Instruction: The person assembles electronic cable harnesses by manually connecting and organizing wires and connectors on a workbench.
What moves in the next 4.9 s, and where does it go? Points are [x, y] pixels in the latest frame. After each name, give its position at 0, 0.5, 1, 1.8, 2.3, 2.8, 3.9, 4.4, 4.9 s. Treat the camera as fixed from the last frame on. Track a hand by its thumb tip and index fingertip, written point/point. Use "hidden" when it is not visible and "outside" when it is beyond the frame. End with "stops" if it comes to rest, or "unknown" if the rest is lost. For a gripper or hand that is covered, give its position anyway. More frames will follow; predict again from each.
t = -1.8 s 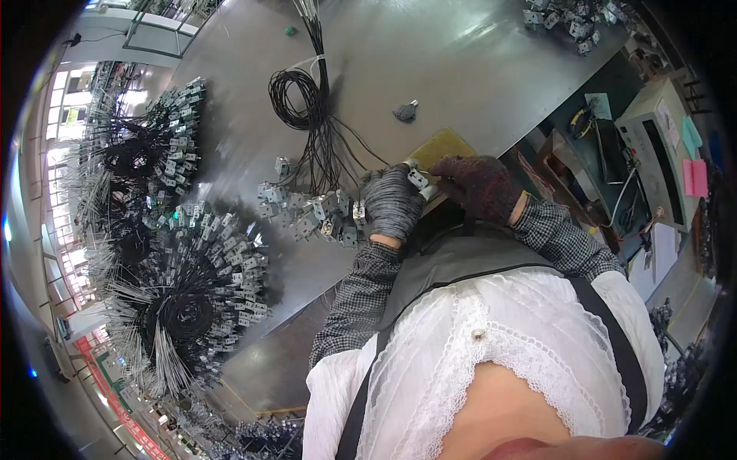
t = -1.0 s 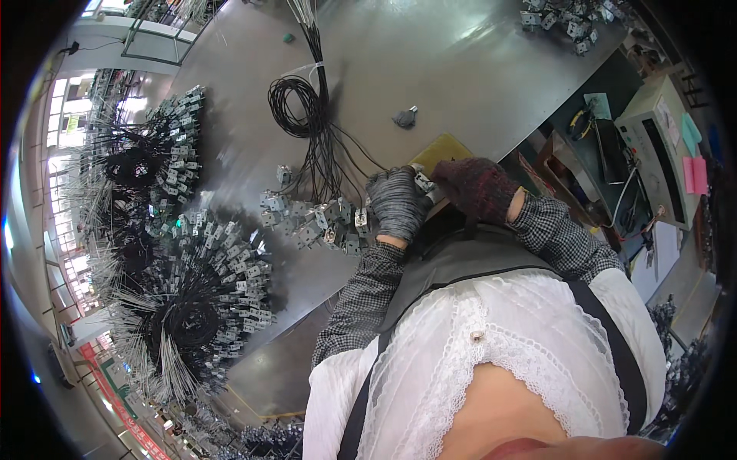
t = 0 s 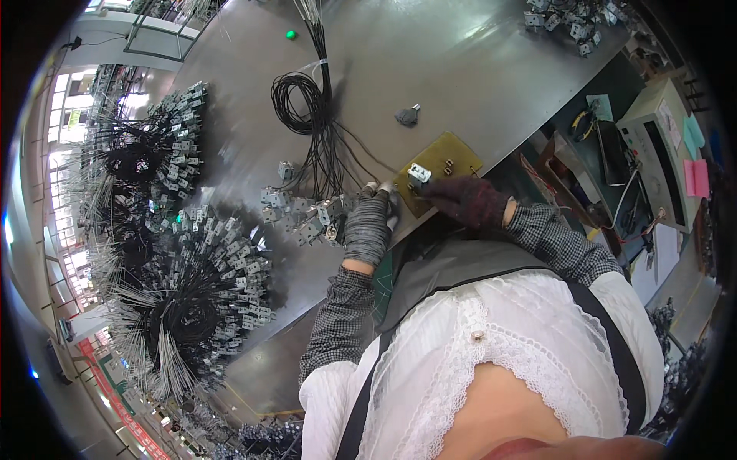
thin metal adjusting tool: [423, 198] [439, 164] hidden hidden [423, 207] [434, 161] hidden hidden [421, 195]
left hand: [391, 214]/[381, 189] [410, 188]/[402, 170] [432, 193]/[416, 173] [435, 192]/[416, 170] [389, 230]/[390, 202] [409, 191]/[395, 169] [432, 192]/[416, 172] [433, 199]/[407, 165] [406, 189]/[388, 165]
right hand: [435, 205]/[425, 195] [447, 176]/[442, 162] [440, 192]/[434, 177] [442, 189]/[438, 177] [431, 215]/[423, 204] [442, 170]/[433, 157] [444, 185]/[435, 174] [440, 189]/[437, 176] [432, 206]/[427, 196]

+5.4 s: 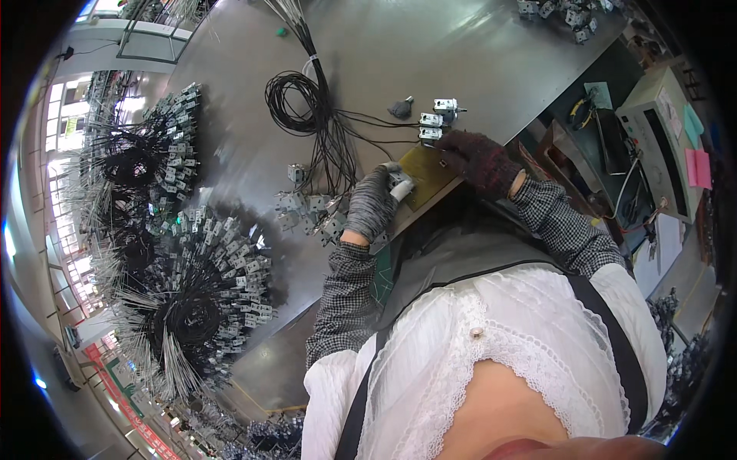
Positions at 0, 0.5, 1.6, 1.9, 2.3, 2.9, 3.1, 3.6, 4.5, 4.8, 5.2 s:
thin metal adjusting tool: [432, 147] [421, 171] [423, 177] [417, 190] [416, 208] hidden hidden hidden hidden [417, 191] [420, 175]
left hand: [403, 185]/[396, 170] [429, 190]/[407, 167] [334, 152]/[308, 130] [317, 169]/[314, 152] [294, 156]/[290, 149] [399, 175]/[377, 153] [401, 175]/[394, 159] [427, 187]/[407, 166] [426, 188]/[408, 160] [369, 220]/[335, 193] [379, 222]/[356, 190]
right hand: [446, 157]/[440, 144] [438, 180]/[433, 168] [438, 183]/[431, 171] [431, 199]/[424, 187] [429, 214]/[421, 203] [440, 166]/[433, 153] [443, 148]/[437, 137] [436, 182]/[429, 171] [433, 182]/[427, 171] [431, 194]/[424, 184] [427, 185]/[418, 173]

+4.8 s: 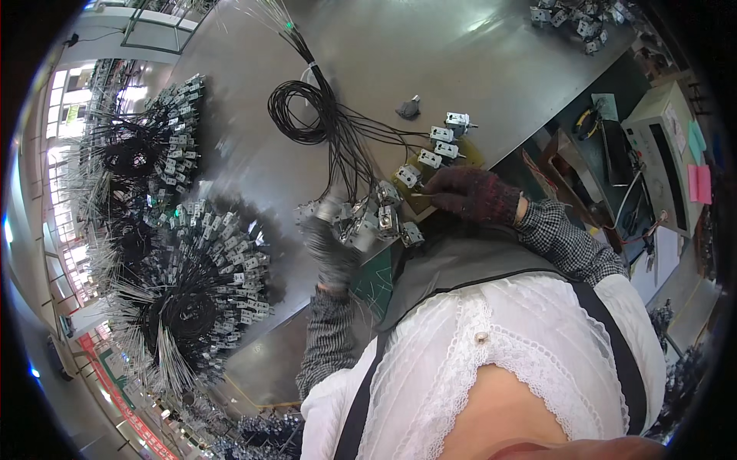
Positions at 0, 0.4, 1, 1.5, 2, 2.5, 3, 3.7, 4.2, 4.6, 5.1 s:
thin metal adjusting tool: [421, 194] [425, 179] [432, 155] hidden hidden hidden [421, 190] [428, 182] [433, 149] hidden hidden
small gray knob: [409, 109] [409, 109] [411, 100] [410, 100] [410, 100] [410, 100] [410, 100] [410, 100] [409, 89] stops
left hand: [372, 222]/[338, 194] [382, 225]/[360, 191] [421, 193]/[415, 170] [430, 193]/[414, 167] [433, 190]/[414, 172] [420, 179]/[399, 155] [394, 221]/[387, 193] [410, 202]/[389, 169] [416, 189]/[406, 163] [436, 191]/[417, 169] [438, 188]/[418, 171]
right hand: [437, 198]/[429, 188] [432, 189]/[423, 176] [443, 164]/[433, 148] [443, 183]/[439, 169] [446, 182]/[437, 172] [441, 183]/[437, 172] [436, 201]/[426, 192] [440, 189]/[428, 174] [448, 158]/[441, 147] [443, 182]/[434, 171] [448, 186]/[441, 175]

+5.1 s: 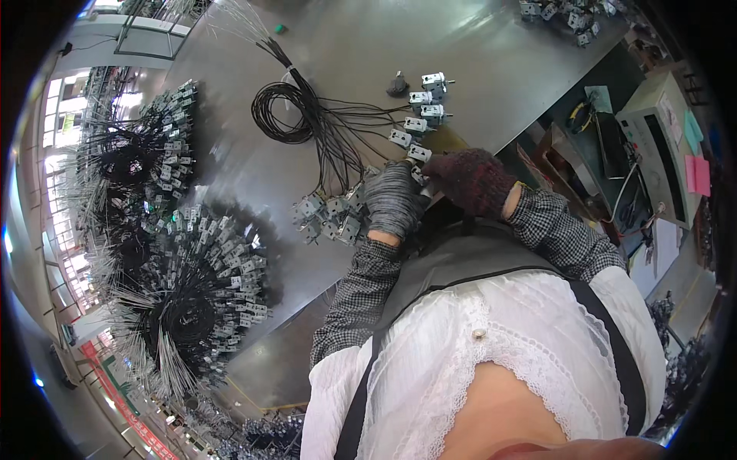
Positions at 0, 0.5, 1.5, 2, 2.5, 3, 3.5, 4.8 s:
thin metal adjusting tool: hidden hidden hidden [435, 150] [419, 173] hidden hidden hidden
left hand: [430, 185]/[410, 169] [386, 191]/[360, 159] [412, 170]/[386, 135] [398, 180]/[388, 163] [424, 190]/[406, 165] [425, 186]/[407, 164] [427, 192]/[403, 159] [420, 194]/[404, 178]
right hand: [439, 183]/[432, 172] [433, 187]/[424, 176] [427, 208]/[415, 190] [445, 162]/[435, 145] [436, 183]/[429, 170] [437, 181]/[431, 171] [430, 182]/[425, 172] [424, 186]/[425, 180]

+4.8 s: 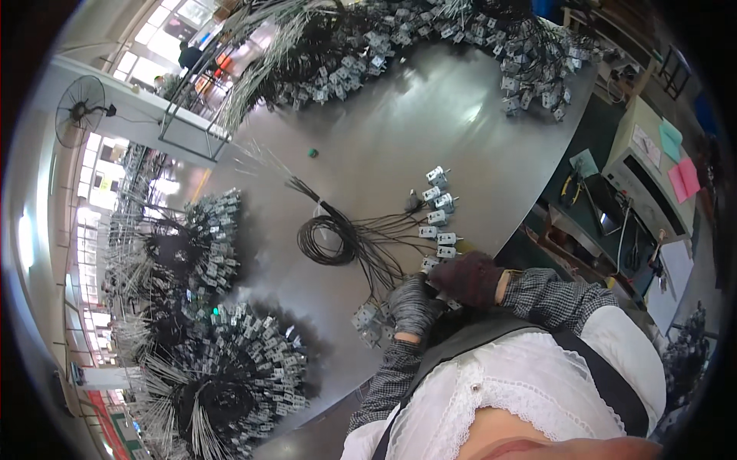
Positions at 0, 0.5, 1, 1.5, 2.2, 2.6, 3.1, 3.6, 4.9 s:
tied bundle of black cables with metal connectors: [360, 243] [354, 239] [356, 238] [357, 239] [359, 237] [357, 237] [347, 234] stops
left hand: [441, 294]/[426, 283] [441, 288]/[425, 282] [438, 286]/[425, 276] [446, 305]/[425, 285] [463, 302]/[440, 281] [441, 302]/[417, 285] [421, 288]/[416, 272] [439, 294]/[426, 274] [447, 291]/[431, 272]
right hand: [442, 288]/[443, 282] [447, 285]/[442, 275] [448, 286]/[443, 276] [439, 289]/[434, 279] [444, 284]/[435, 270] [436, 273]/[433, 264] [432, 272]/[425, 264] [443, 286]/[437, 278] [453, 281]/[445, 274]

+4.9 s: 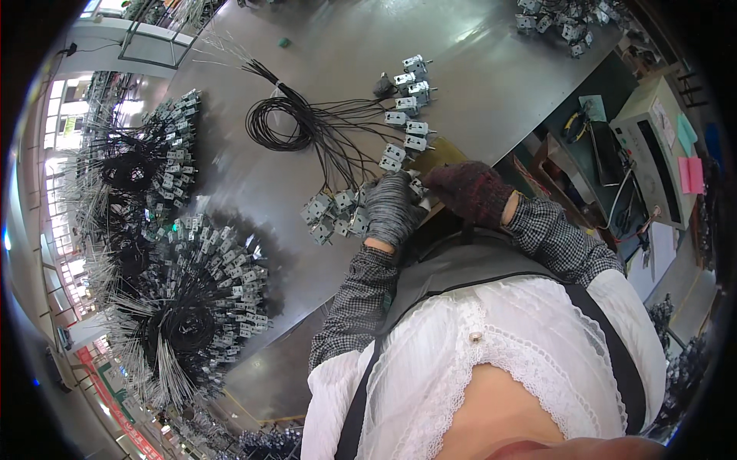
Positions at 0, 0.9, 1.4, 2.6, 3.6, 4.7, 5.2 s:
left hand: [429, 203]/[413, 179] [404, 190]/[379, 163] [411, 194]/[396, 175] [423, 201]/[408, 188] [429, 205]/[408, 179] [412, 198]/[398, 178] [422, 205]/[406, 180]
right hand: [438, 193]/[430, 183] [421, 214]/[415, 205] [434, 174]/[425, 162] [436, 190]/[426, 183] [434, 193]/[428, 185] [441, 181]/[432, 169] [431, 198]/[421, 188]

